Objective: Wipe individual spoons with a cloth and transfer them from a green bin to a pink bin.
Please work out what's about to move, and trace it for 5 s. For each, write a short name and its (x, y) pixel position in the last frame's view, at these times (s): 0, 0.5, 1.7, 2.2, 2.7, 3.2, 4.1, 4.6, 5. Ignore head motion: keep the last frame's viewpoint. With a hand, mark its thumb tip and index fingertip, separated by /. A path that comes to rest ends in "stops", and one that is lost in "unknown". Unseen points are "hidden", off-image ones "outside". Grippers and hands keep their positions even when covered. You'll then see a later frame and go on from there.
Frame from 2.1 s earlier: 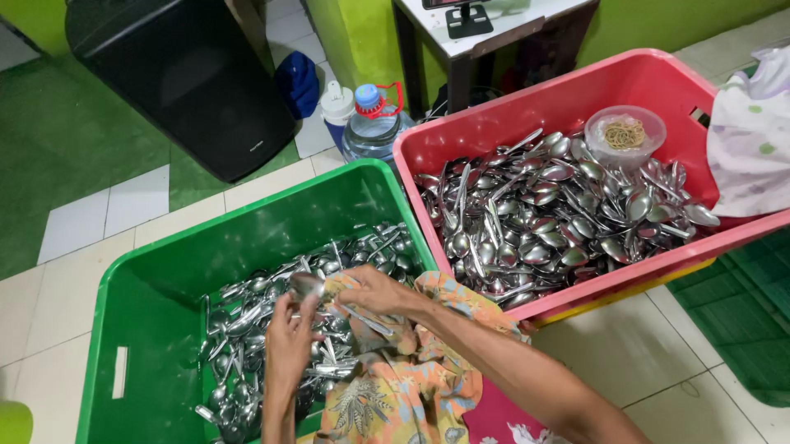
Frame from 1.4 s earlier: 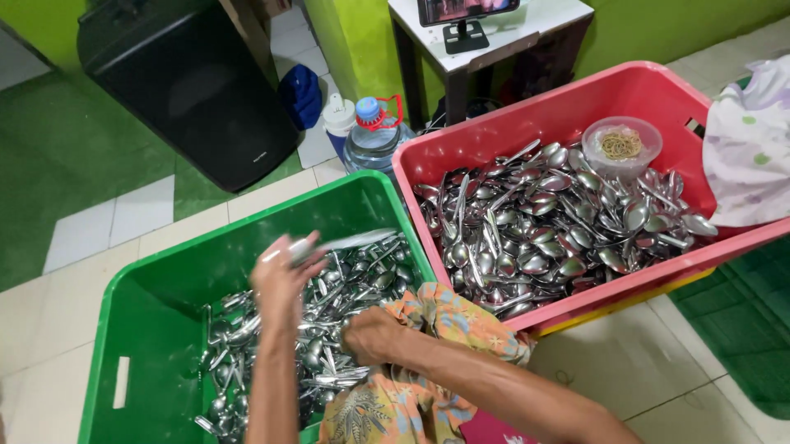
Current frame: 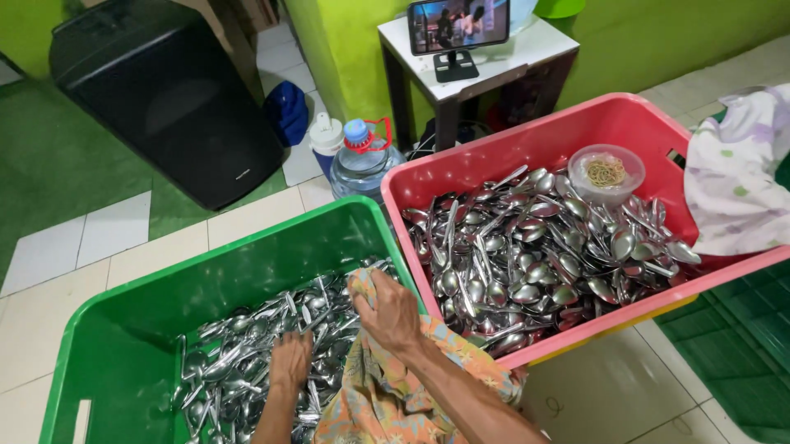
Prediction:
orange floral cloth: (401, 376) (414, 395) (399, 408) (390, 390) (394, 387) (400, 405) (397, 411) (405, 409) (406, 404)
metal spoon: hidden (329, 315) (320, 344) (319, 339) (338, 341) (317, 335) (283, 338) (305, 331) (333, 282)
left hand: (297, 349)/(299, 336) (338, 313)/(329, 318) (320, 362)/(331, 358) (314, 360)/(330, 368) (332, 358)/(346, 373) (319, 356)/(337, 363) (257, 327)/(272, 319) (275, 313)/(288, 318) (335, 349)/(350, 333)
right hand: (356, 287)/(366, 294) (334, 311)/(347, 320) (322, 345)/(324, 338) (355, 278)/(357, 271) (347, 294)/(335, 284) (320, 341)/(306, 317) (316, 376)/(325, 379) (326, 347)/(330, 348) (342, 292)/(360, 320)

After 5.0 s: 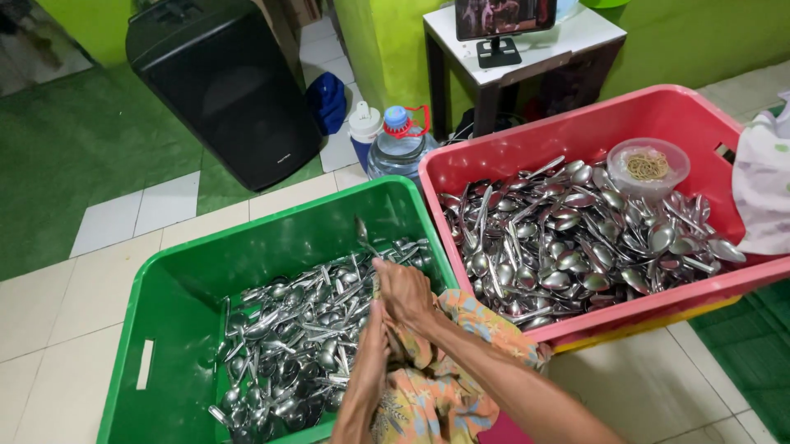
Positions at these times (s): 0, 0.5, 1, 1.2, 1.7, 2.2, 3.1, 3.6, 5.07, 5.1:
orange floral cloth: (432, 370) (433, 372) (430, 369) (428, 363) (427, 371) (418, 385) (421, 378) (430, 368) (435, 399) (434, 400)
metal spoon: (372, 250) (304, 313) (318, 310) (313, 305) (358, 315) (344, 318) (352, 307) (323, 315) (387, 300) (389, 301)
left hand: (372, 307)/(383, 300) (281, 295)/(286, 292) (297, 288)/(319, 278) (317, 308)/(325, 301) (351, 333)/(361, 323) (349, 332)/(359, 333) (339, 297)/(344, 280) (312, 307)/(319, 304) (400, 309)/(383, 283) (403, 313)/(385, 286)
right hand: (378, 261)/(393, 289) (345, 331)/(376, 346) (338, 328)/(344, 332) (362, 292)/(354, 279) (368, 286)/(362, 276) (354, 305)/(355, 301) (347, 323)/(352, 332) (368, 334)/(352, 328) (377, 288)/(385, 288) (381, 283)/(393, 289)

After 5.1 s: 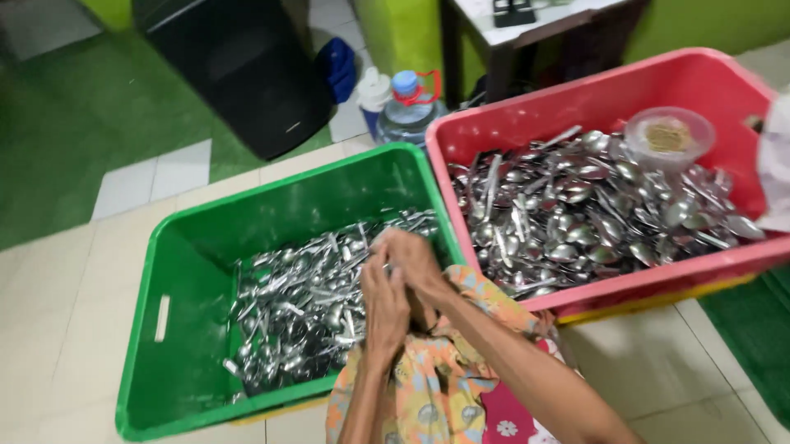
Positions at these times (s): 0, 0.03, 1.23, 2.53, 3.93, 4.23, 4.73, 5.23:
orange floral cloth: (432, 358) (431, 358) (421, 301) (418, 338) (422, 325) (422, 330) (424, 330) (422, 338)
metal spoon: hidden hidden hidden (360, 276) (372, 265) (366, 270) (383, 264) (347, 285)
left hand: (399, 269)/(383, 244) (401, 274)/(384, 247) (336, 290)/(334, 288) (354, 285)/(367, 290) (368, 279)/(381, 295) (365, 279)/(378, 287) (377, 287)/(371, 309) (335, 270)/(351, 260)
right hand: (378, 249)/(386, 251) (382, 246)/(394, 251) (382, 222)/(390, 235) (365, 256)/(369, 256) (373, 242)/(373, 214) (360, 261)/(351, 250) (376, 237)/(380, 251) (350, 301)/(354, 305)

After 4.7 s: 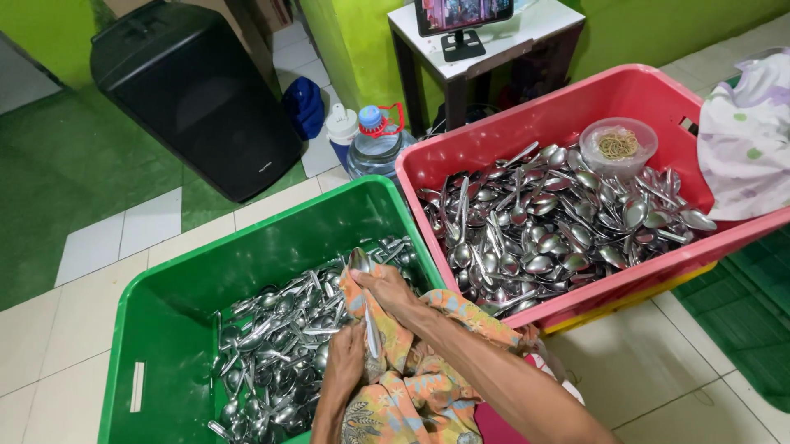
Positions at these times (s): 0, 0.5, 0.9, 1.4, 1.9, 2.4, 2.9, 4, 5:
orange floral cloth: (413, 364) (413, 373) (412, 371) (415, 375) (409, 378) (414, 383) (417, 368) (416, 381) (420, 361)
metal spoon: (367, 302) (332, 328) (317, 329) (304, 352) (320, 304) (343, 305) (343, 357) (546, 242) hidden
metal spoon: hidden hidden hidden hidden hidden hidden hidden (320, 291) (331, 312)
left hand: (363, 326)/(359, 350) (319, 314)/(334, 302) (293, 323)/(305, 324) (264, 340)/(272, 335) (324, 324)/(341, 319) (344, 322)/(347, 309) (303, 309)/(322, 288) (326, 312)/(326, 305) (321, 333)/(323, 328)
right hand: (356, 276)/(361, 290) (337, 344)/(341, 348) (341, 350)/(345, 347) (340, 370)/(357, 364) (336, 311)/(330, 298) (350, 290)/(341, 289) (322, 341)/(317, 322) (359, 346)/(361, 345) (343, 313)/(352, 311)

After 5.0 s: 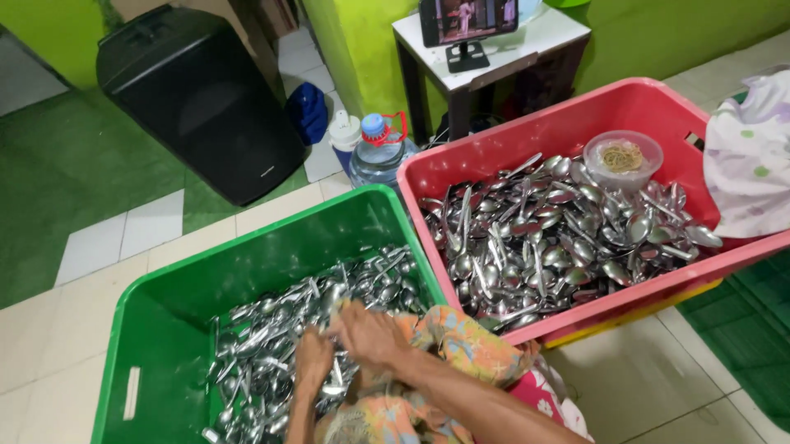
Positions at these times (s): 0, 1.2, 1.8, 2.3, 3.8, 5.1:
orange floral cloth: (420, 376) (400, 388) (409, 384) (417, 389) (419, 382) (419, 380)
metal spoon: (331, 323) (353, 313) (355, 322) (338, 316) (317, 346) (301, 327)
left hand: (320, 343)/(322, 339) (348, 335)/(361, 350) (350, 340)/(363, 355) (338, 335)/(353, 348) (270, 319)/(300, 334) (296, 320)/(311, 315)
right hand: (342, 326)/(352, 324) (360, 278)/(351, 297) (350, 302)/(343, 301) (335, 328)/(329, 319) (346, 353)/(351, 362) (331, 343)/(350, 349)

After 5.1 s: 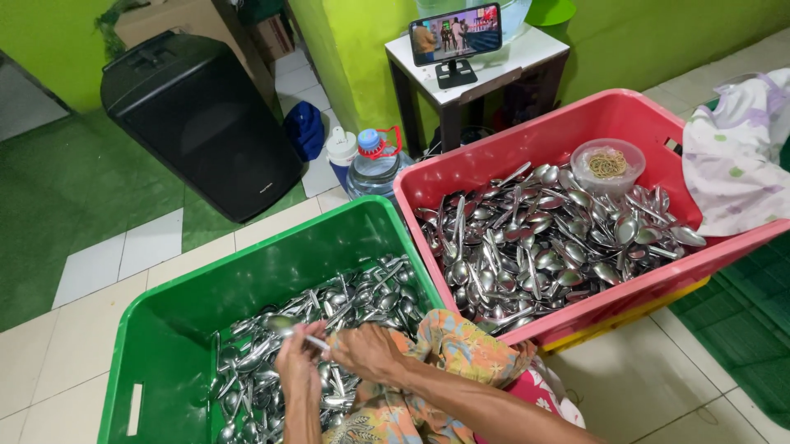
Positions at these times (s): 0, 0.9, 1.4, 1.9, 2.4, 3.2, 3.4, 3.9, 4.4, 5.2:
orange floral cloth: (420, 382) (412, 379) (415, 378) (423, 385) (419, 381) (413, 375) (407, 376) (376, 365) (404, 377) (405, 365)
metal spoon: (302, 334) (347, 326) (344, 316) (348, 365) (307, 361) (345, 317) (339, 324) hidden hidden hidden
left hand: (297, 327)/(311, 322) (339, 336)/(352, 349) (337, 335)/(353, 345) (315, 321)/(330, 311) (280, 347)/(294, 350) (339, 319)/(347, 316) (344, 331)/(350, 353) (300, 326)/(307, 314) (371, 340)/(386, 346) (326, 384)/(321, 364)
right hand: (332, 349)/(351, 355) (351, 304)/(352, 298) (334, 319)/(325, 296) (326, 352)/(343, 360) (339, 371)/(337, 366) (352, 301)/(343, 299) (359, 310)/(348, 293) (362, 297)/(351, 297) (376, 279)/(367, 277) (356, 318)/(347, 297)

